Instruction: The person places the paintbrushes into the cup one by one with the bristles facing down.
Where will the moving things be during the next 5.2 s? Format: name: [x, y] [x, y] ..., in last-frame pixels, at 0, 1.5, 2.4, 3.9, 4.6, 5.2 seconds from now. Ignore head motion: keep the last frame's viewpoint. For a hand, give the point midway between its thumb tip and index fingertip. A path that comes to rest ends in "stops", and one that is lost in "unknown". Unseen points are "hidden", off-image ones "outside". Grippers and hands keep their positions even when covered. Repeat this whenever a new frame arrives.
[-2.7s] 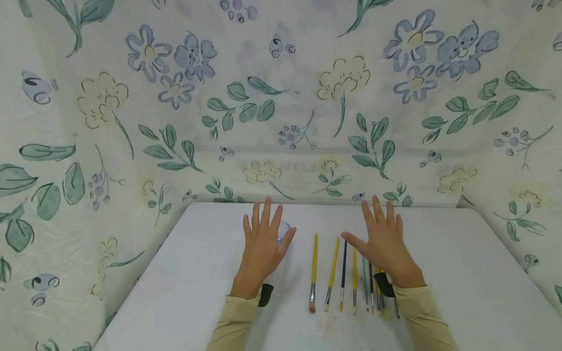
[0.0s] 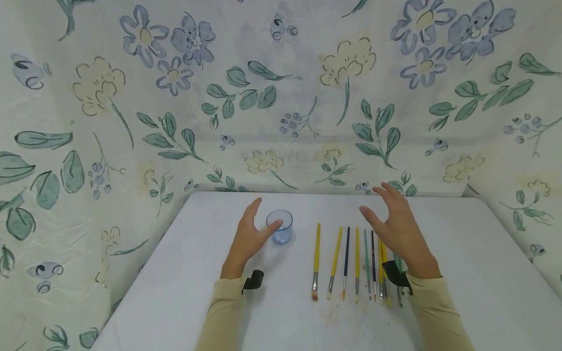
thin green paintbrush: hidden [400, 259] [401, 258] [398, 236] [365, 209] [334, 196]
left hand: [257, 209] [265, 219] stops
right hand: [352, 200] [387, 227] [386, 243] [384, 222] [357, 196] [327, 185]

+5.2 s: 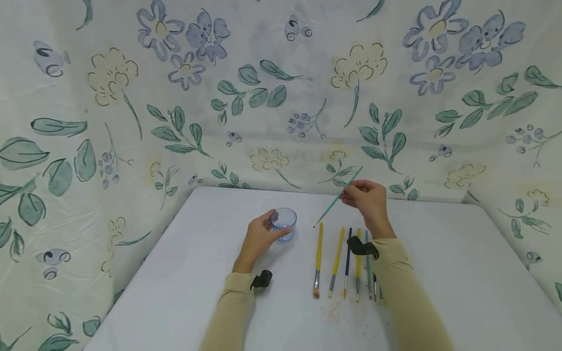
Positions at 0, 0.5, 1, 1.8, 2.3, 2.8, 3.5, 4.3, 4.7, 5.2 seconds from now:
thin green paintbrush: [338, 197] [315, 191] [302, 195] [295, 203] [295, 204] [298, 206] stops
right hand: [332, 186] [310, 179] [296, 184] [287, 192] [284, 194] [288, 193] [331, 189] [382, 210] [380, 224] [383, 240]

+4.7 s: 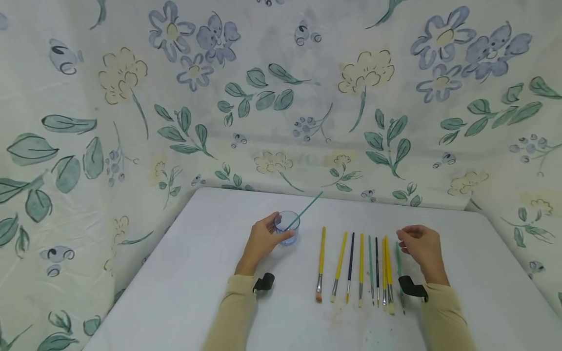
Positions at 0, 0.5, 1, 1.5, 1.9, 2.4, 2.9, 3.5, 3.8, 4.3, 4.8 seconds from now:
green paintbrush: [400, 276] [400, 276] [402, 279] [406, 284] [406, 283] [406, 281] [403, 270] [377, 237] [367, 215] [354, 197] [338, 189]
right hand: [383, 230] [386, 246] [386, 255] [386, 260] [387, 259] [389, 258] [391, 243] [375, 212] [366, 196] [354, 181] [338, 173]

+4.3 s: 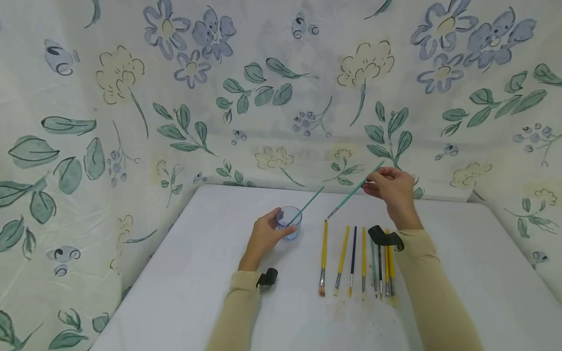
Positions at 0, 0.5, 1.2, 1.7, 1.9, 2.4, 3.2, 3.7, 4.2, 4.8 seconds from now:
green paintbrush: [355, 191] [339, 183] [311, 189] [304, 198] [304, 200] [305, 204] stops
right hand: [355, 175] [339, 167] [309, 171] [298, 181] [298, 184] [305, 184] [349, 197] [374, 216] [380, 236] [379, 243]

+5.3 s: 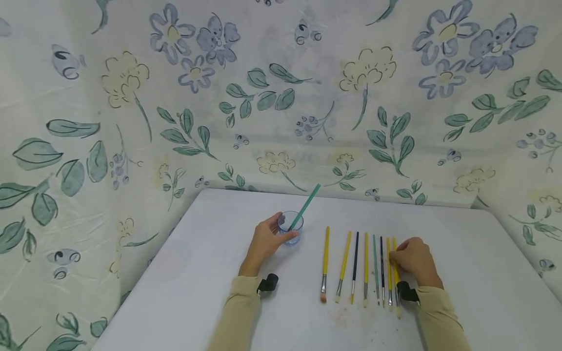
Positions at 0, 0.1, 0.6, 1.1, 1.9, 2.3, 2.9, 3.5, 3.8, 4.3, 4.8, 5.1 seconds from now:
yellow paintbrush with pale bristles: [396, 277] [397, 278] [400, 281] [397, 270] [380, 250] [371, 243] [362, 227] [356, 226] [354, 227] [350, 226] [340, 213] [328, 209]
right hand: [380, 253] [380, 254] [381, 256] [384, 242] [372, 224] [365, 216] [355, 207] [349, 205] [347, 206] [343, 205] [333, 194] [323, 190]

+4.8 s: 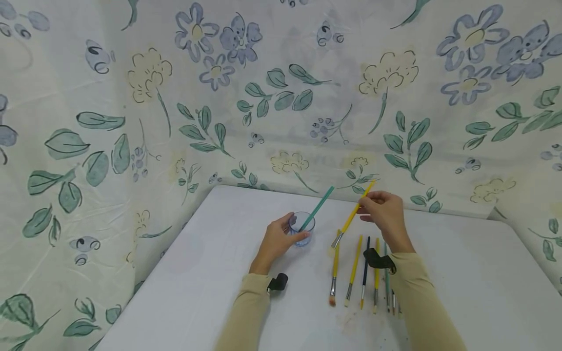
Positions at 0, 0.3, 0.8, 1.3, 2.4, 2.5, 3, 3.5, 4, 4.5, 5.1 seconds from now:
yellow paintbrush with pale bristles: [353, 216] [341, 212] [328, 209] [321, 212] [324, 200] [324, 199] [322, 201] [319, 207] stops
right hand: [347, 197] [336, 192] [323, 191] [315, 195] [322, 185] [321, 185] [318, 187] [317, 190] [339, 199] [375, 219] [394, 237]

